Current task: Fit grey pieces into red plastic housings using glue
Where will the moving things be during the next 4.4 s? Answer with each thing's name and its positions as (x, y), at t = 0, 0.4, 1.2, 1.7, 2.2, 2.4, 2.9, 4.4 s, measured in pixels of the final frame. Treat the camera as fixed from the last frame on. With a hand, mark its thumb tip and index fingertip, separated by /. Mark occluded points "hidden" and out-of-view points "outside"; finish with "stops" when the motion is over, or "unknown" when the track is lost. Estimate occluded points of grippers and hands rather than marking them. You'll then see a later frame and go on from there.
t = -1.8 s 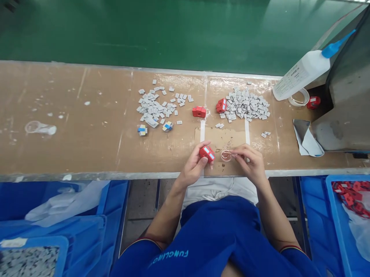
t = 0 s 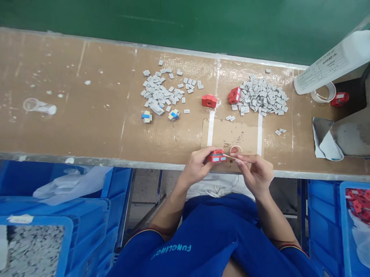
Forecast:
red plastic toy car housing: (218, 156) (213, 153) (211, 154) (223, 165) (228, 166) (225, 165) (223, 164) (216, 152)
thin glue applicator stick: (230, 157) (240, 153) stops
small grey plastic piece: (277, 132) (277, 132) (261, 149) (244, 165) (235, 164) (234, 163) (231, 161) hidden
left hand: (218, 159)/(223, 151) (218, 158)/(217, 148) (214, 161)/(216, 145) (227, 173)/(229, 155) (229, 168)/(235, 156) (225, 165)/(234, 155) (223, 163)/(234, 154) (219, 161)/(218, 143)
right hand: (236, 160)/(236, 161) (241, 152)/(238, 153) (276, 132)/(273, 133) (248, 167)/(245, 166) (238, 165)/(236, 168) (235, 163)/(236, 172) (232, 163)/(231, 164) (261, 141)/(259, 143)

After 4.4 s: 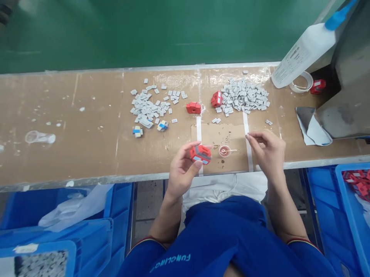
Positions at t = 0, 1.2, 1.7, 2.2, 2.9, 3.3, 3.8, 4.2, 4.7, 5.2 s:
red plastic toy car housing: (194, 108) (194, 108) (192, 109) (194, 126) (201, 145) (200, 146) (202, 152) (204, 155) (207, 158) (209, 159)
thin glue applicator stick: (230, 151) (230, 151) (230, 151) (230, 151) (229, 152) (228, 148) (233, 148) (231, 150) (215, 155) (215, 155)

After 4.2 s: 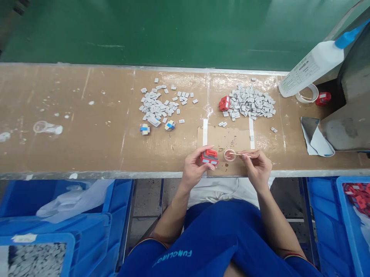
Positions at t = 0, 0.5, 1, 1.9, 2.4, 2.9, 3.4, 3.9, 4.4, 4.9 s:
red plastic toy car housing: (209, 157) (212, 160) (214, 161) (210, 160) (209, 161) (208, 159) (218, 160) (221, 157) (219, 157) (220, 166)
thin glue applicator stick: (236, 154) (222, 158) (222, 159) (234, 157) stops
small grey plastic piece: hidden hidden hidden hidden (242, 117) (260, 133) (229, 159) (228, 157) hidden hidden
left hand: (218, 165)/(211, 150) (222, 166)/(216, 155) (222, 165)/(218, 154) (217, 166)/(214, 152) (216, 167)/(214, 152) (209, 168)/(211, 146) (223, 168)/(222, 150) (227, 166)/(225, 149) (224, 169)/(224, 149) (224, 175)/(228, 157)
right hand: (243, 156)/(246, 161) (228, 163)/(232, 169) (224, 161)/(227, 167) (236, 117)/(234, 116) (246, 119)/(240, 121) (261, 134)/(260, 133) (232, 161)/(227, 156) (230, 158)/(227, 161) (230, 163)/(219, 163) (230, 171)/(225, 172)

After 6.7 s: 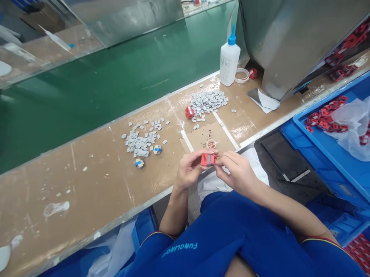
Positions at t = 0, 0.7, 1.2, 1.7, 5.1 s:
red plastic toy car housing: (208, 159) (237, 135) (271, 108) (287, 95) hidden
left hand: (210, 167)/(214, 153) (242, 143)/(243, 128) (276, 114)/(273, 103) (292, 100)/(281, 95) (269, 111)/(263, 117)
right hand: (217, 163)/(216, 170) (247, 139)/(248, 147) (278, 116)/(275, 123) (299, 101)/(294, 107) (269, 65)/(271, 49)

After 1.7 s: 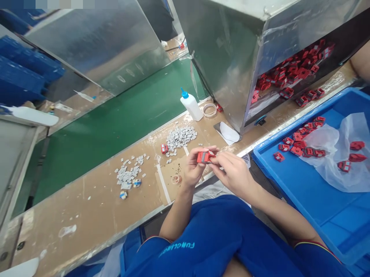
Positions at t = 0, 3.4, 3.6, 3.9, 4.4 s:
left hand: (204, 165)/(207, 152) (231, 145)/(230, 148) stops
right hand: (212, 164)/(211, 167) (230, 101)/(232, 87) (233, 99)/(234, 83) (238, 118)/(228, 103) (230, 108)/(223, 98)

